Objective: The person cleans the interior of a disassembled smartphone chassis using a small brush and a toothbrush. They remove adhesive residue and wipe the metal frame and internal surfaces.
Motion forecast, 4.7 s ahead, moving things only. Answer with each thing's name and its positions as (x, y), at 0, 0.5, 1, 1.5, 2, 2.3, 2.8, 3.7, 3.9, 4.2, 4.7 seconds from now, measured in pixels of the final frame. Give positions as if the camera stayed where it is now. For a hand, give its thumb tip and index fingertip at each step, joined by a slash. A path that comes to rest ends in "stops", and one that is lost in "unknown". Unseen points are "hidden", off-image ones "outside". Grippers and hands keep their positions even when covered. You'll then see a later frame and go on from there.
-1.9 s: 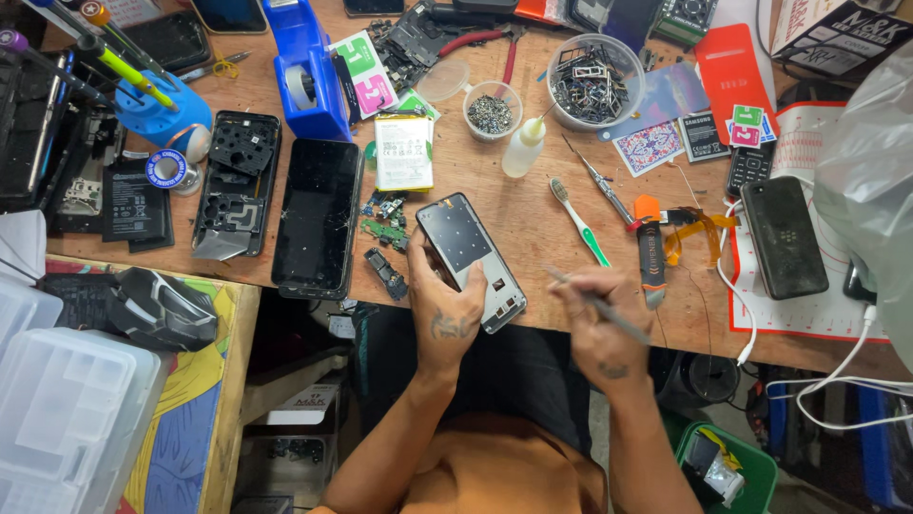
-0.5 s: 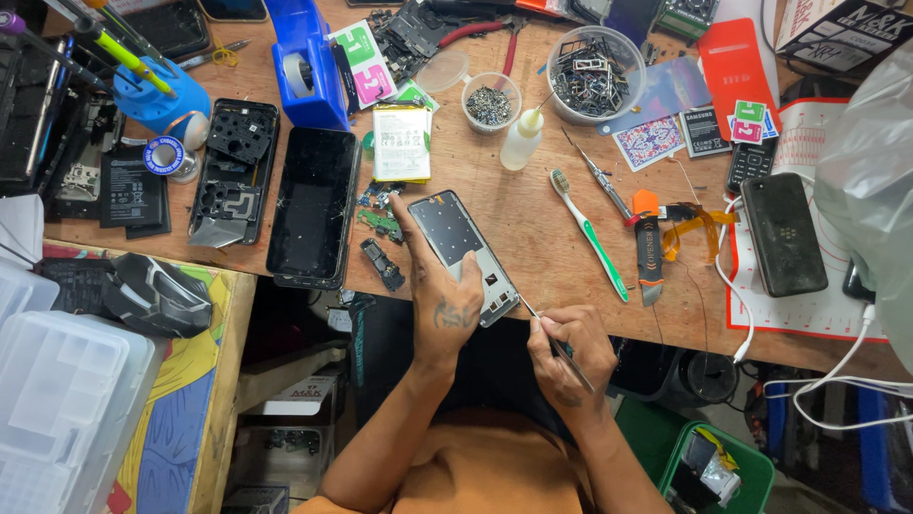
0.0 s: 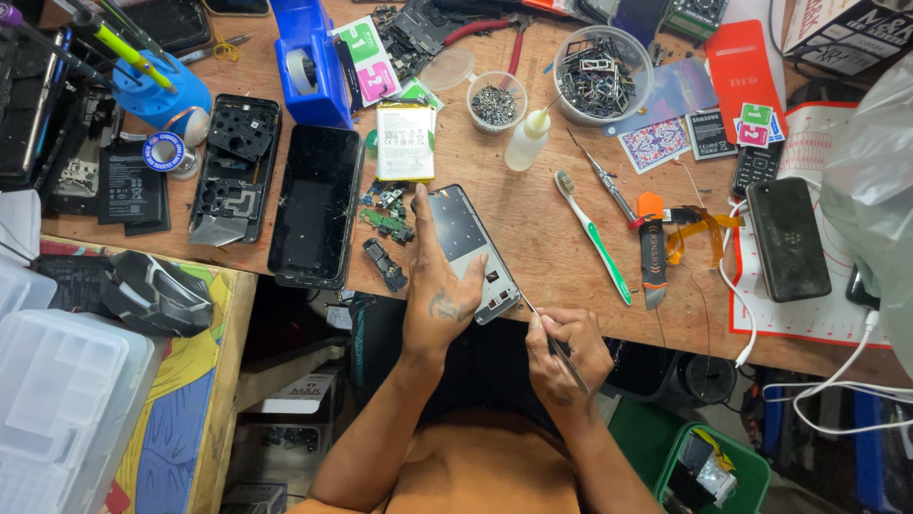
thin metal scraping tool: (556, 347) (550, 348) (545, 340) (536, 328) (542, 346) (538, 347) (531, 340) (525, 329) (530, 335) (532, 341) (549, 344)
left hand: (484, 257)/(415, 183) (478, 258)/(409, 187) (475, 257)/(406, 185) (474, 258)/(406, 186) (471, 263)/(391, 188) (471, 262)/(393, 190) (467, 259)/(391, 191) (469, 266)/(395, 195) (466, 262)/(394, 192) (479, 261)/(430, 196) (479, 260)/(428, 199)
right hand: (534, 313)/(548, 329) (527, 315)/(540, 331) (518, 307)/(530, 320) (512, 299)/(524, 305) (517, 323)/(526, 320) (521, 325)/(524, 320) (517, 321)/(518, 316) (509, 309)/(513, 308) (511, 316)/(516, 312) (516, 315)/(520, 313) (534, 319)/(536, 320)

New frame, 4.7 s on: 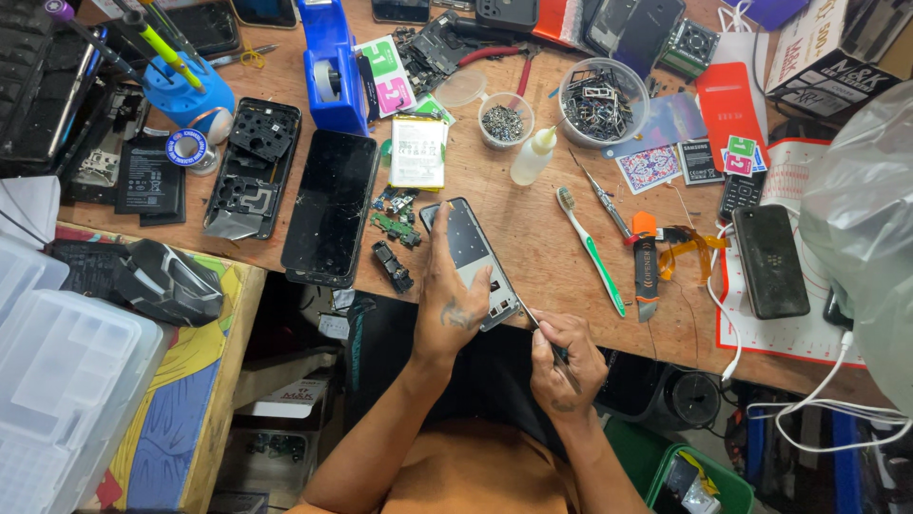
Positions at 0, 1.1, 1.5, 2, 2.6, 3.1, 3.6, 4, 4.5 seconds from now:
thin metal scraping tool: (553, 351) (553, 347) (551, 348) (534, 327) (526, 310) (520, 301) (537, 332) (515, 289) (543, 349)
right hand: (539, 326)/(542, 327) (540, 325)/(544, 327) (538, 323)/(540, 327) (525, 306)/(527, 308) (517, 298)/(520, 295) (509, 289)/(514, 283) (522, 312)/(527, 308) (501, 277)/(507, 272) (526, 326)/(531, 323)

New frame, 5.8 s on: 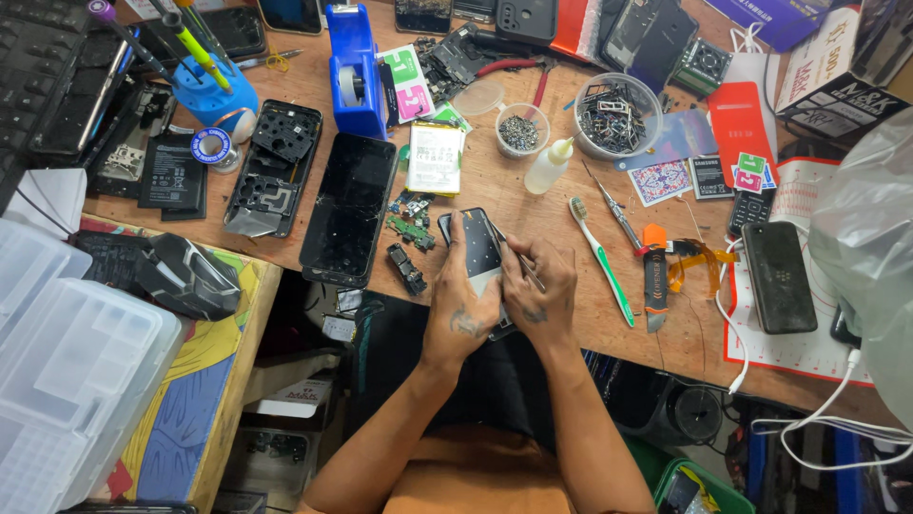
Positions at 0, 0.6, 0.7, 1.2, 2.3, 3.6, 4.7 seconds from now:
silver and black smartphone chassis: (481, 271) (480, 273) (481, 274) (495, 318) (492, 334) (477, 311) (465, 292)
thin metal scraping tool: (519, 257) (519, 250) (526, 272) (545, 298) (593, 290) (573, 324) (559, 335)
left hand: (497, 276)/(453, 210) (496, 278)/(449, 212) (496, 282)/(450, 213) (506, 327)/(464, 251) (501, 345)/(472, 253) (516, 319)/(490, 263) (507, 307)/(483, 253)
right hand: (507, 252)/(514, 249) (506, 244)/(510, 242) (510, 258)/(515, 255) (527, 285)/(533, 279) (573, 282)/(558, 264) (564, 313)/(554, 296) (542, 317)/(543, 309)

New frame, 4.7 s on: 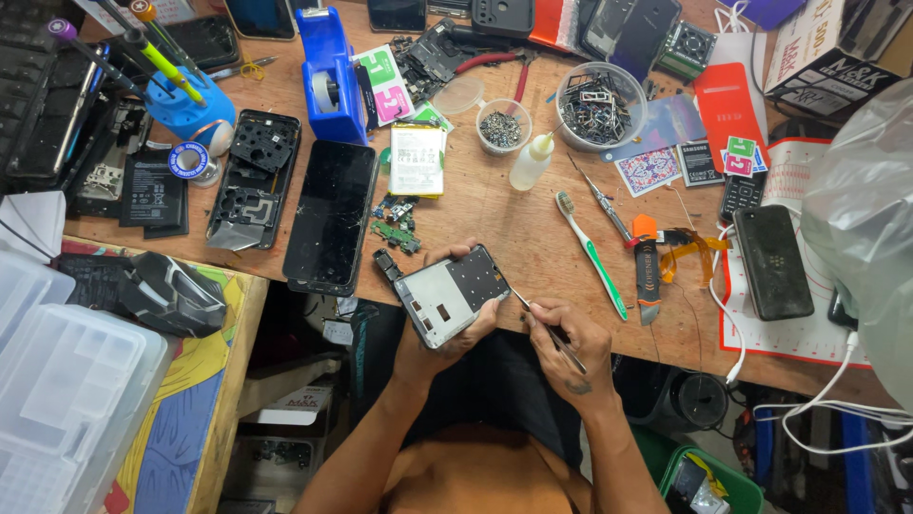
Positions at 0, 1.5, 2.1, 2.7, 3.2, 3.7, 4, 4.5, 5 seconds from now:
thin metal scraping tool: (551, 334) (548, 335) (556, 332) (548, 335) (543, 323) (539, 319) (543, 321) (542, 315) (539, 314)
right hand: (533, 317)/(534, 308) (528, 316)/(532, 308) (539, 316)/(540, 309) (533, 314)/(535, 311) (526, 305)/(527, 299) (525, 305)/(526, 298) (525, 305)/(527, 299) (523, 303)/(523, 295) (520, 297)/(521, 289)

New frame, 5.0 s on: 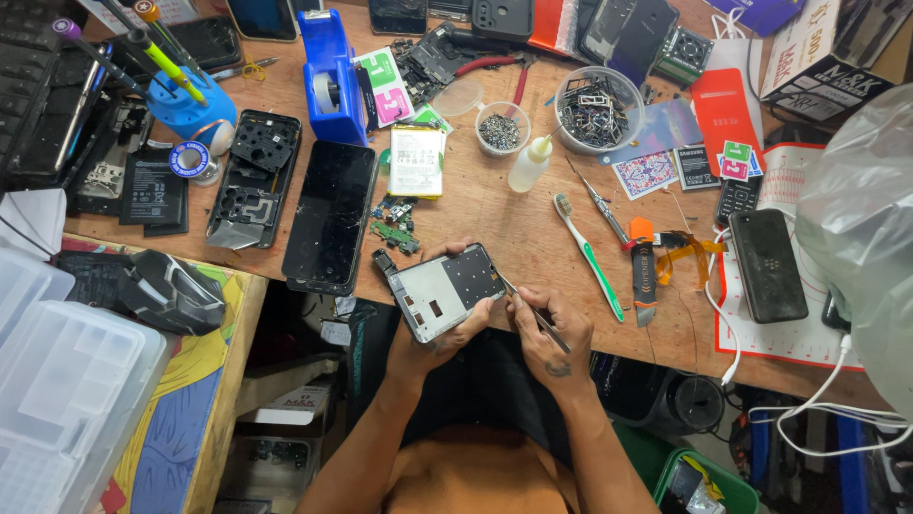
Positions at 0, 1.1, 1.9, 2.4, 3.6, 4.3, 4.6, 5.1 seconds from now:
silver and black smartphone chassis: (447, 293) (446, 291) (444, 291) (446, 293) (443, 293) (443, 251) (438, 250) (438, 244)
thin metal scraping tool: (536, 316) (536, 308) (530, 302) (530, 306) (529, 295) (532, 311) (530, 311) (542, 300)
left hand: (488, 307)/(463, 249) (488, 305)/(462, 248) (486, 304)/(461, 248) (489, 307)/(464, 251) (484, 310)/(459, 252) (458, 276)/(467, 271) (455, 267)/(466, 266) (462, 255)/(464, 269)
right hand: (518, 298)/(519, 290) (517, 294)/(519, 286) (510, 286)/(514, 279) (511, 287)/(516, 279) (507, 277)/(512, 268) (514, 293)/(519, 289) (512, 291)/(518, 286) (518, 287)/(516, 278)

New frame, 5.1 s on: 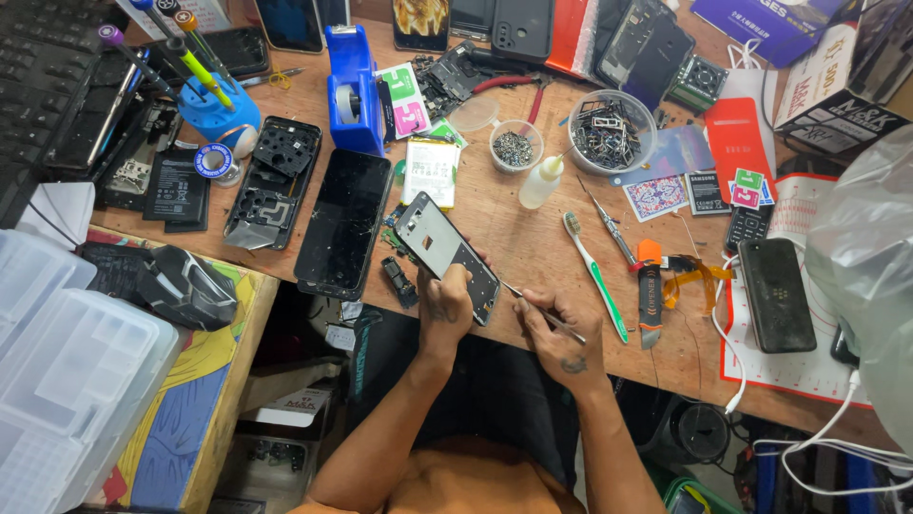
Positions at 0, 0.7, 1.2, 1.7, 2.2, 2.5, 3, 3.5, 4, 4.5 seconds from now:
silver and black smartphone chassis: (447, 256) (438, 260) (441, 264) (440, 266) (445, 267) (445, 268) (444, 271) (447, 271) (467, 286) (456, 265)
thin metal scraping tool: (546, 316) (536, 338) (530, 333) (541, 352) (527, 351) (532, 356) (524, 351) (520, 334) (540, 342) (532, 362)
left hand: (470, 268)/(471, 281) (439, 266)/(465, 240) (438, 265)/(467, 244) (438, 266)/(467, 246) (439, 262)/(472, 249) (439, 263)/(471, 251) (438, 265)/(472, 253) (443, 263)/(478, 254) (473, 298)/(465, 276) (464, 276)/(435, 247)
right hand: (523, 301)/(521, 292) (515, 320)/(519, 316) (510, 316)/(513, 313) (522, 334)/(524, 332) (509, 327)/(517, 328) (514, 331)/(520, 330) (507, 328)/(514, 331) (501, 314)/(504, 310) (523, 327)/(529, 320) (516, 339)/(522, 341)

